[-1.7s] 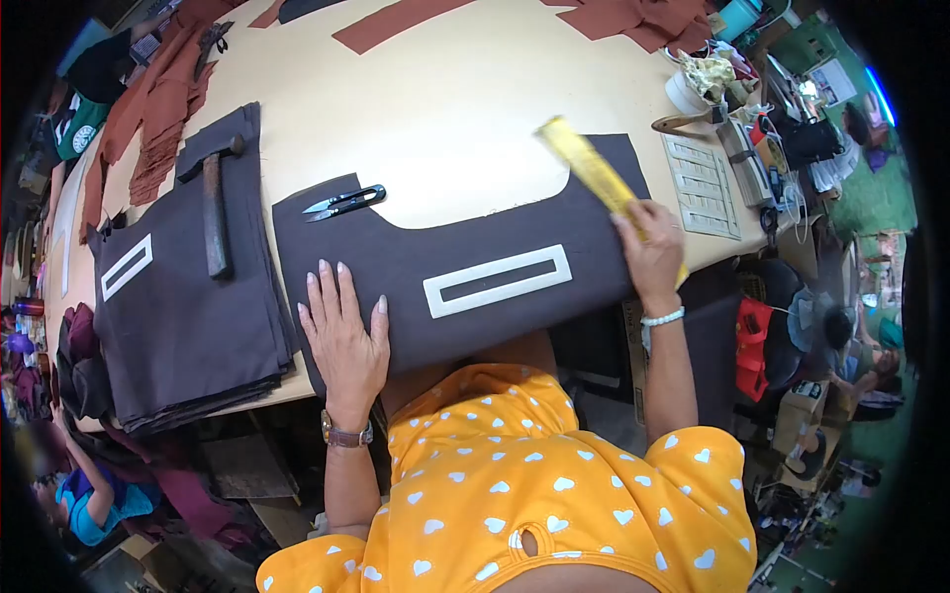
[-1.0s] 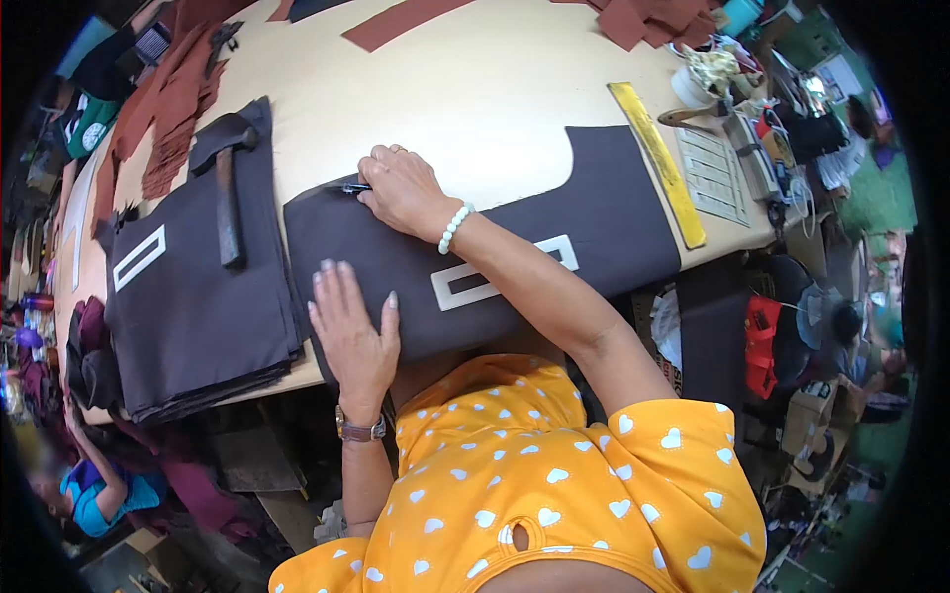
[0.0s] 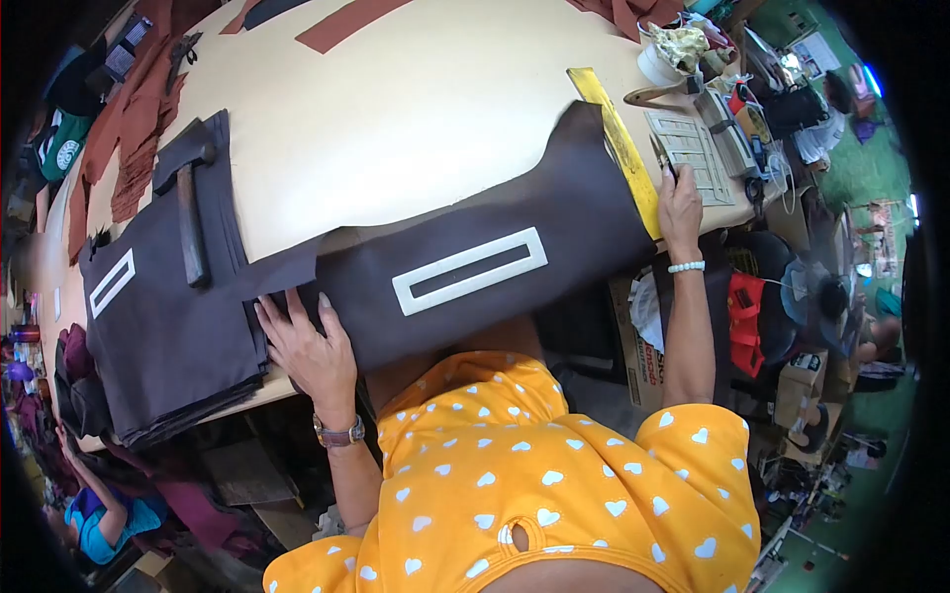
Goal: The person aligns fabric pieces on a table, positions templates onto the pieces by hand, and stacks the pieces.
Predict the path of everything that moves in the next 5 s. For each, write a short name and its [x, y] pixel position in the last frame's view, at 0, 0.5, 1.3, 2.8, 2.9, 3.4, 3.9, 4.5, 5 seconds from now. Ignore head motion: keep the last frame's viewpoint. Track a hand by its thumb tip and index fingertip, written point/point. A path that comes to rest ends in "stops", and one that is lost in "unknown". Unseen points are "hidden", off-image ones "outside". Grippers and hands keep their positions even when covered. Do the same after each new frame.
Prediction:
dark fabric panel with white rectangular frame: [475, 296] [469, 304] [455, 301] [150, 327] [156, 328] [166, 319] stops
claw hammer with wooden handle: [188, 211] [188, 211] [188, 211] hidden hidden [200, 167] [226, 170] [176, 215] [187, 213]
left hand: [321, 300]/[284, 283] [319, 302]/[288, 288] [302, 324]/[270, 305] [98, 268]/[67, 275] [124, 254]/[99, 256] [141, 239]/[125, 242] [160, 235]/[127, 242] stops
right hand: [667, 170]/[674, 172] [617, 179]/[634, 182] [614, 175]/[626, 165] [193, 193]/[191, 152] [196, 190]/[196, 148] [193, 199]/[211, 160] [204, 172]/[215, 132] [162, 237]/[164, 209] [512, 202]/[508, 193]

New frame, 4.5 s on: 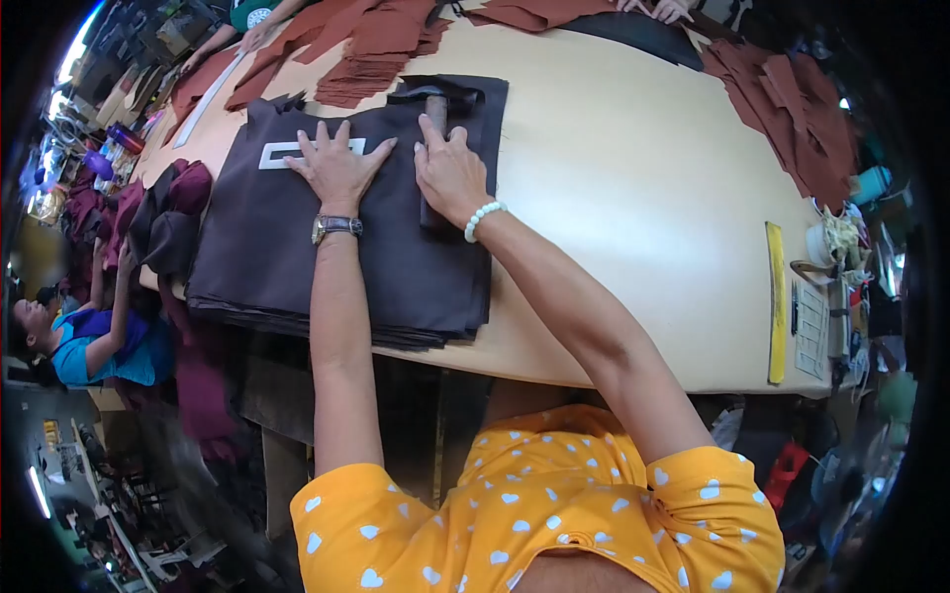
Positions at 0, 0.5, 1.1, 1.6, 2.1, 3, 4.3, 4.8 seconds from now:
plain dark fabric panel: [753, 486] [753, 486] [753, 486] [753, 486] [753, 486] [771, 472] [807, 449] [732, 261]
left hand: [391, 145]/[344, 121] [385, 144]/[342, 120] [365, 146]/[331, 122] unknown
right hand: [415, 149]/[425, 127] [734, 315]/[734, 307] [742, 429]/[754, 427] [746, 429]/[747, 429] [754, 424]/[755, 422] [774, 416]/[772, 415] [826, 463]/[831, 447] [673, 258]/[646, 240]

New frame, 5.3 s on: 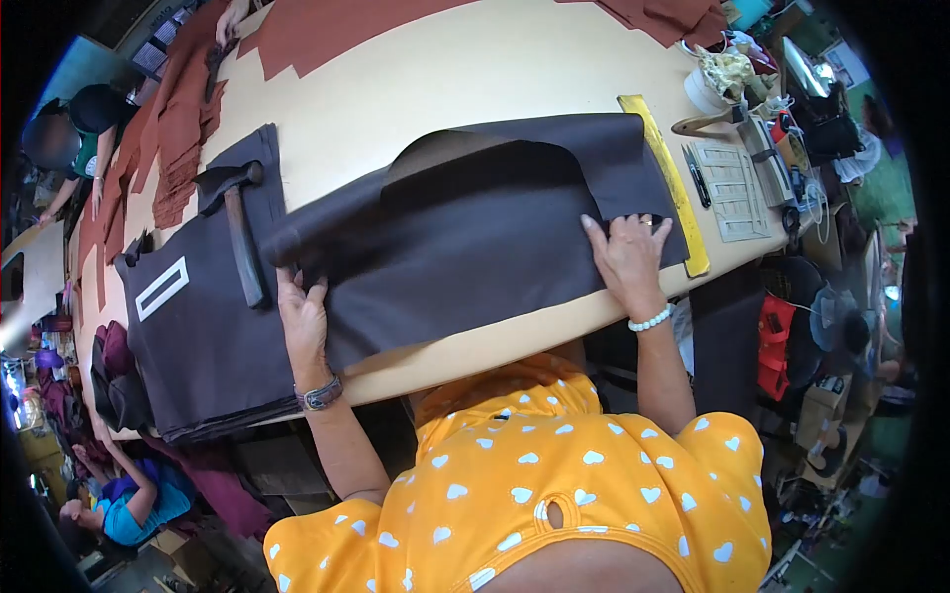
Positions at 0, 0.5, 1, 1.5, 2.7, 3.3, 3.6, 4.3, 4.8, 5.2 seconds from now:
plain dark fabric panel: [475, 237] [491, 232] [450, 71] [423, 113] [394, 226] [463, 219] [452, 223] [444, 228] [450, 210] [454, 213]
left hand: [321, 283]/[285, 242] [353, 320]/[343, 282] [261, 84]/[275, 69] [262, 233]/[260, 175] [366, 211]/[317, 168] [418, 212]/[410, 180] [398, 240]/[392, 208] [386, 253]/[375, 209] [375, 134]/[363, 106] [364, 119]/[356, 107]
right hand: [591, 230]/[615, 216] [662, 206]/[678, 205] [626, 31]/[625, 30] [649, 114]/[637, 99] [404, 226]/[420, 178] [534, 163]/[555, 127] [520, 167]/[553, 129] [509, 174]/[550, 129] [495, 139]/[539, 94] [499, 106]/[524, 82]

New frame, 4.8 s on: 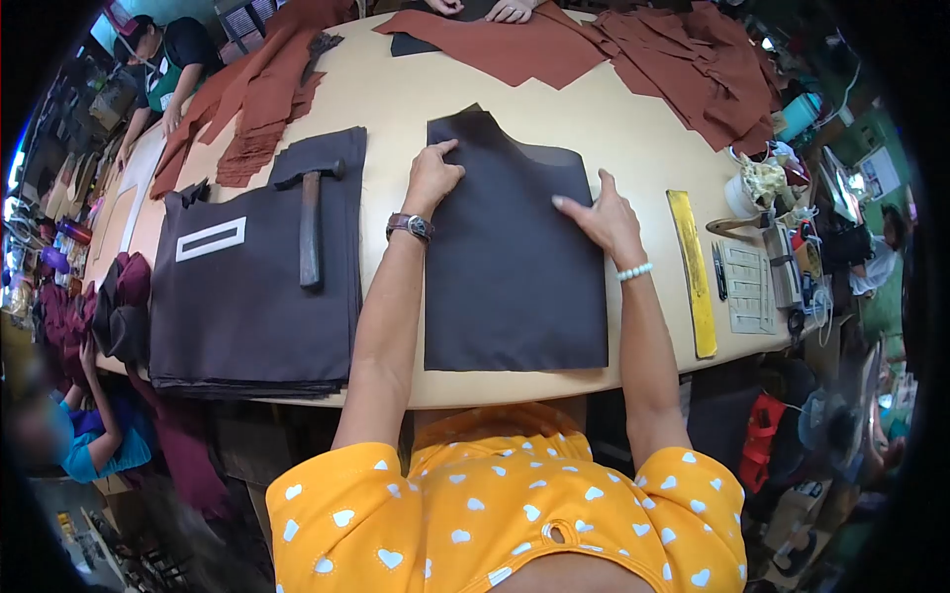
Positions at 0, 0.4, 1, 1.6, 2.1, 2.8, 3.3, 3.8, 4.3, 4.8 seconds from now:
plain dark fabric panel: [515, 255] [512, 263] [511, 266] [514, 266] [513, 267] [512, 266] [515, 267] stops
left hand: [459, 171]/[453, 142] [453, 154]/[448, 142] [446, 149]/[444, 141] [452, 141]/[449, 135] [448, 142]/[447, 136] [452, 141]/[450, 136] [461, 144]/[453, 140] [481, 161]/[450, 134] [482, 160]/[450, 134] [576, 192]/[586, 164]
right hand: [564, 205]/[607, 175] [569, 177]/[593, 161] [568, 178]/[593, 159] [569, 178]/[591, 159] [568, 179]/[592, 161] [569, 179]/[595, 160] [566, 183]/[591, 158] [466, 189]/[492, 159] [566, 192]/[592, 164] [581, 198]/[595, 167]

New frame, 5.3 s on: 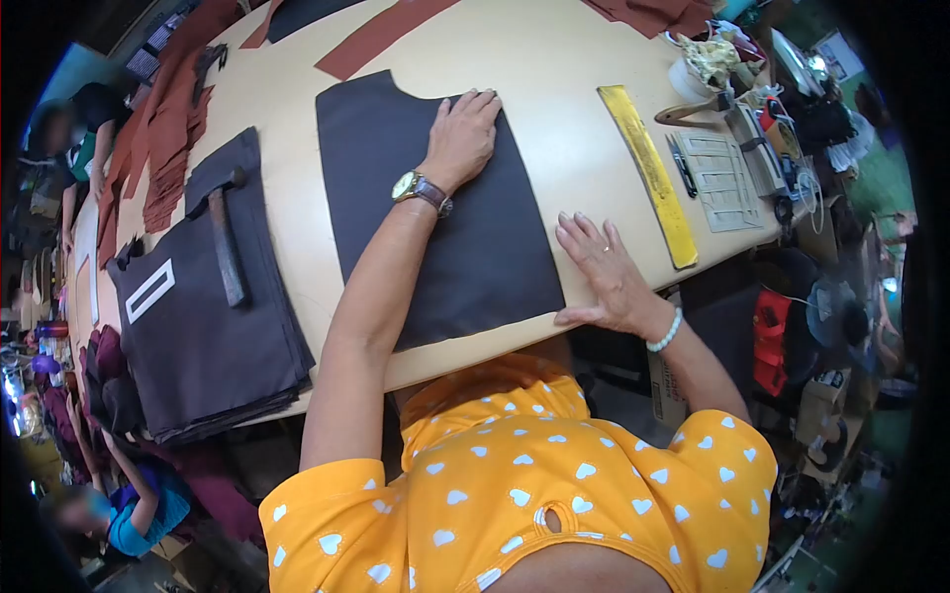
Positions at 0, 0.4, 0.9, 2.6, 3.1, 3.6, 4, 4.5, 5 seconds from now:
black thread snips: [683, 166] [678, 151] [676, 144] [489, 191] [563, 146] [691, 179] stops
plain dark fabric panel: [453, 230] [453, 230] [449, 215] hidden [426, 303] [441, 296] [443, 262] [437, 257] [425, 266]
left hand: [491, 120]/[497, 100] [489, 110]/[475, 88] [493, 115]/[478, 98] unknown
right hand: [557, 320]/[558, 229] [679, 160]/[689, 158] [673, 152]/[683, 156] [492, 187]/[490, 173] [570, 154]/[575, 139] [531, 176]/[550, 141] [505, 188]/[524, 141] [385, 278]/[384, 227] [364, 272]/[375, 221]

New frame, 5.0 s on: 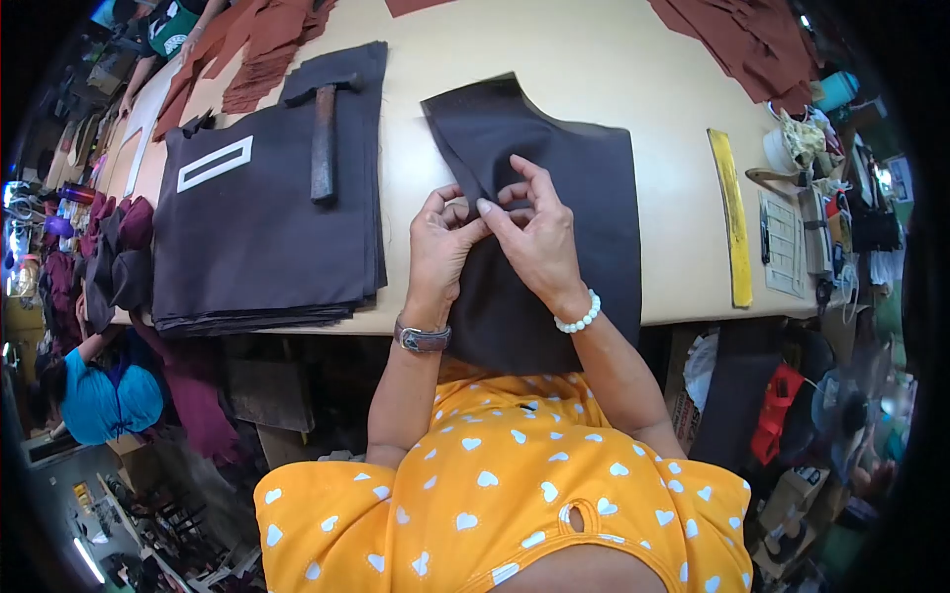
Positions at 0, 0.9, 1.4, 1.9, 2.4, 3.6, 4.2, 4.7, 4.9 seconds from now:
yellow metal ruler: [733, 216] [733, 216] [733, 216] [733, 216] [736, 202] [820, 128] [581, 149] [567, 179] [567, 179]
plain dark fabric panel: [542, 222] [557, 231] [575, 240] [562, 240] stops
left hand: [495, 213]/[471, 185] [415, 226]/[403, 186] [395, 220]/[382, 173] [529, 257]/[500, 196] [529, 264]/[499, 198] unknown
right hand: [493, 204]/[515, 163] [708, 208]/[728, 178] [717, 215]/[733, 179] [668, 241]/[697, 216] [737, 256]/[754, 257] [790, 187]/[833, 183] [604, 171]/[619, 123] [692, 234]/[710, 208] [698, 244]/[713, 218]

